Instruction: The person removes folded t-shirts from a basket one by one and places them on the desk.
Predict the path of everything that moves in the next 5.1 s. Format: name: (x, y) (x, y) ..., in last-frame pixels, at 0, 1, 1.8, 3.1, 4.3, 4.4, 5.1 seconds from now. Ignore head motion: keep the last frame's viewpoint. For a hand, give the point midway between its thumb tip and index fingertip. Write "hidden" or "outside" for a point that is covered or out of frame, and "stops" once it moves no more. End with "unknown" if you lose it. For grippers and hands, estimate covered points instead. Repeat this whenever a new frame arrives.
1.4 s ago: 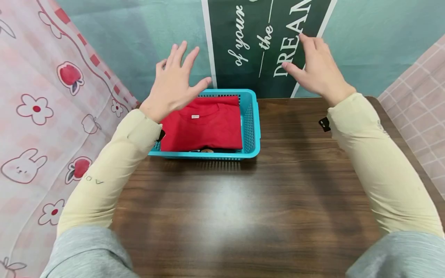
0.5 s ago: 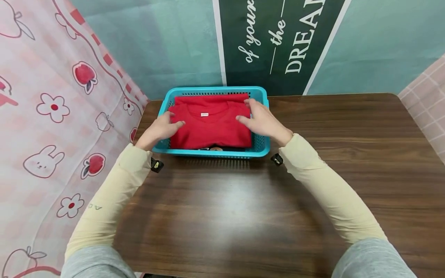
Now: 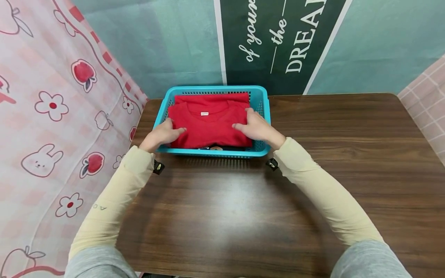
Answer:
left hand: (182, 127) (180, 115) (185, 118) (189, 119) (194, 120) (195, 120) (201, 120)
right hand: (244, 116) (245, 117) (246, 110) (240, 119) (239, 122) (239, 121) (236, 113)

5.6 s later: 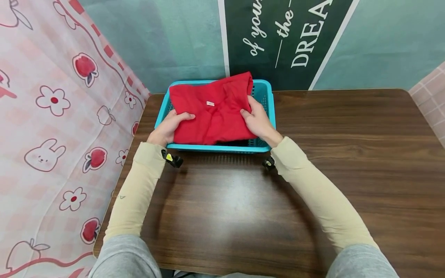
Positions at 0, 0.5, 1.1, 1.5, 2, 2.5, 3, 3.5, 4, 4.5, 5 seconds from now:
red t-shirt with white label: (213, 112) (219, 109) (234, 111) (249, 116) (263, 120) (273, 120) (284, 118) (300, 116) (316, 117) (323, 120) (331, 123)
left hand: (199, 111) (196, 104) (201, 101) (218, 104) (234, 103) (242, 102) (255, 102) (270, 103) (287, 103) (297, 103) (307, 107)
right hand: (243, 102) (255, 96) (274, 97) (289, 98) (306, 99) (317, 98) (330, 95) (351, 90) (368, 91) (373, 96) (379, 98)

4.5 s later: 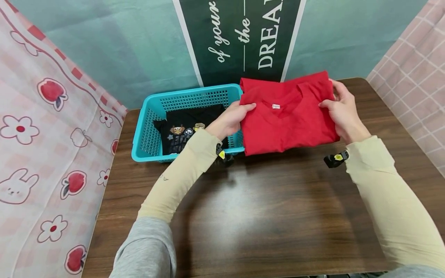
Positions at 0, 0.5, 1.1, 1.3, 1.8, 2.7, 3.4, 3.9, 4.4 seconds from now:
red t-shirt with white label: (289, 115) (296, 117) (300, 119) (300, 120) (300, 121) (301, 123) (299, 125) (297, 127) (293, 127)
left hand: (262, 102) (272, 105) (277, 108) (276, 111) (276, 112) (274, 111) (272, 111) (215, 104) (185, 111)
right hand: (328, 89) (333, 90) (337, 93) (334, 96) (335, 99) (335, 102) (336, 102) (333, 97) (303, 92)

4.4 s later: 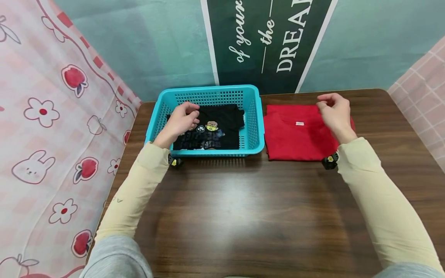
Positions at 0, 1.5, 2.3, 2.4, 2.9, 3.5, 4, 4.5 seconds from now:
left hand: (202, 108) (180, 121) stops
right hand: (324, 98) (230, 127) (231, 126) (231, 125) (232, 118) (226, 120) (226, 133) (231, 120)

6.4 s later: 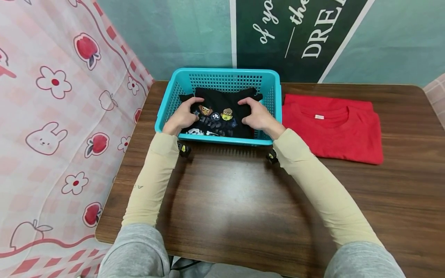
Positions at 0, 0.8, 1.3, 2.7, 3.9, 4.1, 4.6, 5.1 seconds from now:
black t-shirt with cartoon print: (220, 115) (221, 115) (223, 111) (223, 102) (233, 108) (234, 110) (239, 124) (239, 143)
left hand: (203, 107) (210, 105) (212, 100) (203, 89) (203, 91) (204, 95) (208, 110) (206, 131)
right hand: (246, 110) (244, 109) (249, 101) (256, 90) (274, 90) (276, 93) (279, 107) (280, 129)

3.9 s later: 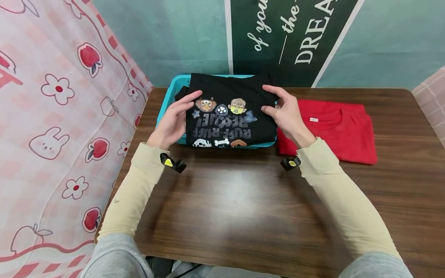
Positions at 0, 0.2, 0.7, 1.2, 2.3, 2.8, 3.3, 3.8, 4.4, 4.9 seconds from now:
black t-shirt with cartoon print: (229, 111) (230, 114) (235, 127) (235, 144) (237, 188) (235, 189) (235, 187) stops
left hand: (200, 96) (201, 99) (205, 113) (204, 134) (192, 193) (199, 186) (211, 174) (213, 173) (211, 175) (210, 175)
right hand: (268, 94) (270, 96) (273, 110) (274, 131) (273, 179) (269, 183) (270, 178) stops

